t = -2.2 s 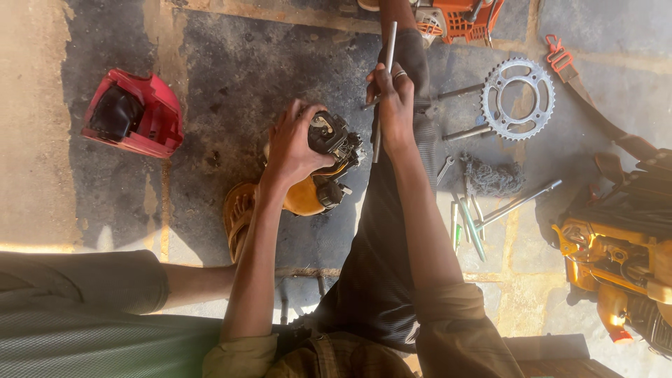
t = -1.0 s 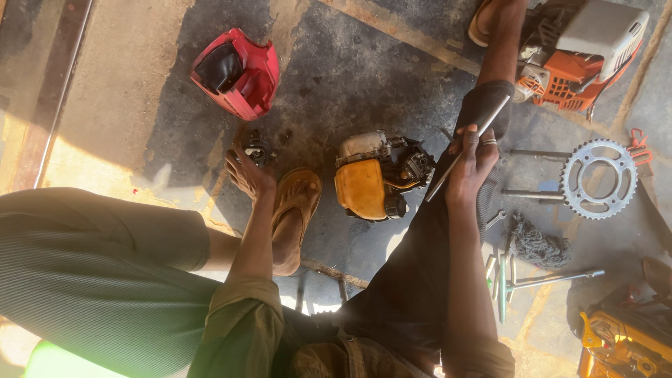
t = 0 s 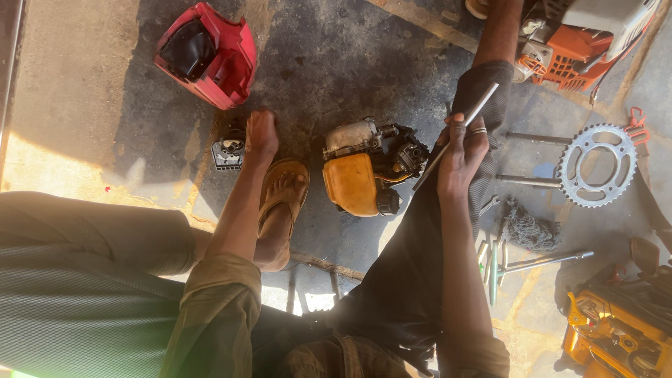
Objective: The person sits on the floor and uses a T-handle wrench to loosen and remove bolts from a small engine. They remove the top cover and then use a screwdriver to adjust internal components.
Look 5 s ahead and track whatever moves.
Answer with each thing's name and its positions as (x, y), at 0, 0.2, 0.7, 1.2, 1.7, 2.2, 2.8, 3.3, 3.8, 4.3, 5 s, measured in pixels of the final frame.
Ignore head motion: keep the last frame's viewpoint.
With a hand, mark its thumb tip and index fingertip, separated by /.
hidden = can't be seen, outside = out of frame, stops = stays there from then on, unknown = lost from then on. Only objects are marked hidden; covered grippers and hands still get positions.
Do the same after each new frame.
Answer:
small engine with yellow fuel tank: (370, 168) (370, 168) (370, 168) (370, 168) (370, 168) (370, 168) (370, 168) (369, 164) (367, 165) (368, 166) (351, 144)
steel T-handle wrench: (456, 135) (452, 135) (449, 133) (448, 133) (452, 132) (470, 136) (477, 143) (472, 144) stops
small metal carburetor: (411, 158) (411, 158) (411, 158) (411, 158) (411, 158) (411, 158) (411, 158) (416, 156) (414, 157) (415, 158) (341, 108)
left hand: (269, 121)/(271, 121) (263, 121)/(268, 115) (222, 159)/(222, 154) (225, 155)/(221, 148) (211, 151)/(213, 145) (206, 151)/(207, 143) (409, 157)/(411, 123) (409, 178)/(417, 134) (407, 177)/(419, 139) (411, 174)/(422, 139) (358, 128)/(352, 94)
right hand: (459, 113)/(452, 122) (458, 112)/(450, 119) (455, 110)/(447, 119) (452, 110)/(447, 119) (459, 110)/(451, 120) (486, 114)/(468, 121) (495, 119)/(484, 122) (490, 121)/(478, 126) (491, 120)/(478, 125) (494, 120)/(480, 125) (489, 117)/(476, 122)

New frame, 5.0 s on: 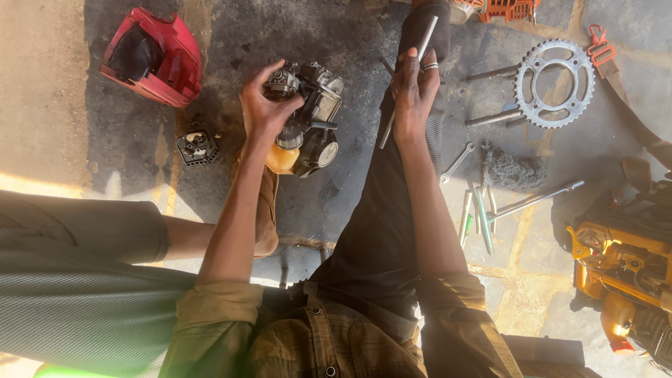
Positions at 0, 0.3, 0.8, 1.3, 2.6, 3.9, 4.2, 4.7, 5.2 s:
steel T-handle wrench: (408, 82) (403, 84) (386, 83) (375, 82) (362, 96) stops
small metal carburetor: (280, 82) (290, 80) (298, 75) stops
left hand: (303, 99)/(287, 66) (307, 97)/(295, 59) (300, 84)/(296, 57) (295, 90)/(297, 88) (311, 109)/(306, 104) (307, 104)/(304, 102) stops
right hand: (412, 53)/(405, 62) (407, 55)/(398, 63) (382, 60)/(379, 64) (353, 120)/(357, 130) (356, 161)/(351, 156) (317, 108)/(319, 85) (311, 85)/(316, 78) (307, 86)/(314, 78) (309, 86)/(313, 85)

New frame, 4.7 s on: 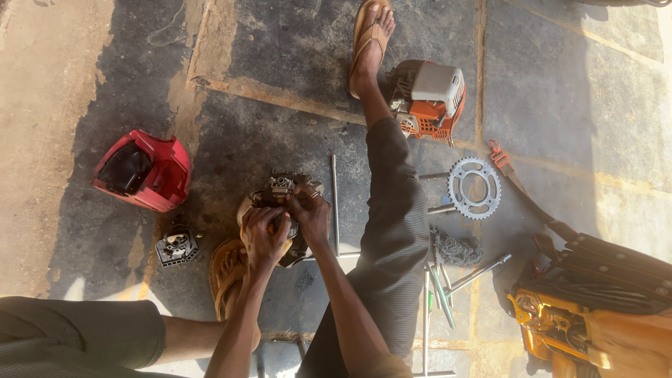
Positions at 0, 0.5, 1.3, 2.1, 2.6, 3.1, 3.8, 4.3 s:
left hand: (287, 215)/(282, 209) (287, 216)/(282, 211) (285, 215)/(282, 212) (284, 213)/(282, 216) (286, 213)/(284, 214) (270, 213)/(281, 217) (270, 214)/(278, 220) (271, 214)/(277, 222)
right hand: (289, 197)/(294, 191) (290, 198)/(293, 196) (293, 196)/(297, 198) (289, 206)/(297, 202) (293, 203)/(297, 200) (300, 208)/(301, 201) (302, 213)/(300, 205) (303, 216)/(299, 204)

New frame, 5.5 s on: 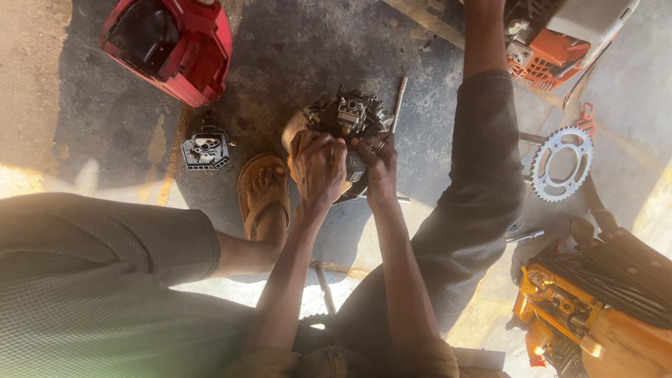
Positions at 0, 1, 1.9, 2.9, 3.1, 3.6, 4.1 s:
small engine with yellow fuel tank: (340, 147) (353, 151) (342, 156) (344, 140) (338, 138) (344, 139) (350, 141)
small metal carburetor: (352, 111) (352, 111) (345, 96) (264, 79) (242, 122) (238, 100) (243, 93)
left hand: (342, 140)/(341, 155) (338, 139)/(342, 150) (342, 141)/(341, 149) (338, 137)/(334, 135) (340, 137)/(337, 138) (344, 134)/(342, 143) (366, 156)/(339, 127)
right hand: (355, 141)/(369, 137) (384, 146)/(385, 146) (340, 113)/(337, 80) (262, 52)/(252, 73) (232, 129)/(242, 123) (241, 131)/(231, 105) (294, 120)/(284, 113)

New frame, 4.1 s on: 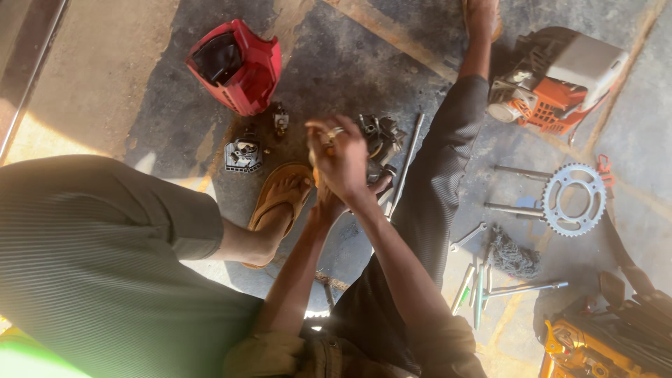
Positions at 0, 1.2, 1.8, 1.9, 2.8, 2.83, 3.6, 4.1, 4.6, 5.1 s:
green-handled screwdriver: hidden hidden hidden hidden hidden hidden hidden (517, 192) (423, 137) (404, 136)
left hand: (381, 173)/(359, 148) (375, 163)/(357, 152) (356, 129)/(338, 126) (357, 128)/(339, 125) (347, 143)/(331, 125) (347, 143)/(331, 125) (344, 142)/(326, 124) (346, 141)/(330, 123) stops
right hand: (319, 131)/(312, 124) (412, 166)/(407, 163) (393, 169)/(399, 150) (391, 168)/(398, 150) (468, 243)/(469, 233) (460, 251)/(463, 242) (410, 275)/(409, 267) (521, 187)/(524, 176) (421, 128)/(422, 115) (406, 135)/(403, 121)

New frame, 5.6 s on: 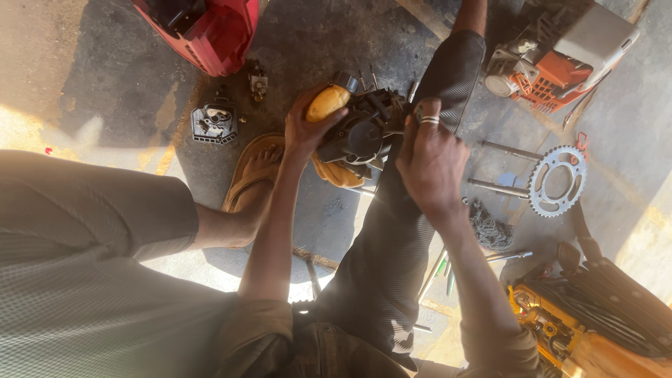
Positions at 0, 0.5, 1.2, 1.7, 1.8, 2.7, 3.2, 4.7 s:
green-handled screwdriver: (414, 122) (423, 123) (413, 113) (440, 110) (432, 111) (411, 121) (401, 158) (434, 165)
left hand: (347, 112)/(328, 86) (352, 112)/(333, 83) (346, 111)/(326, 84) (358, 105)/(340, 77) (357, 106)/(337, 79) (359, 111)/(351, 80) (362, 118)/(365, 79) (370, 118)/(370, 82)
right hand: (417, 115)/(422, 111) (424, 109)/(428, 111) (410, 102)/(415, 99) (442, 97)/(453, 89) (432, 103)/(437, 97) (410, 121)/(417, 125) (429, 188)/(406, 151) (435, 173)/(427, 168)

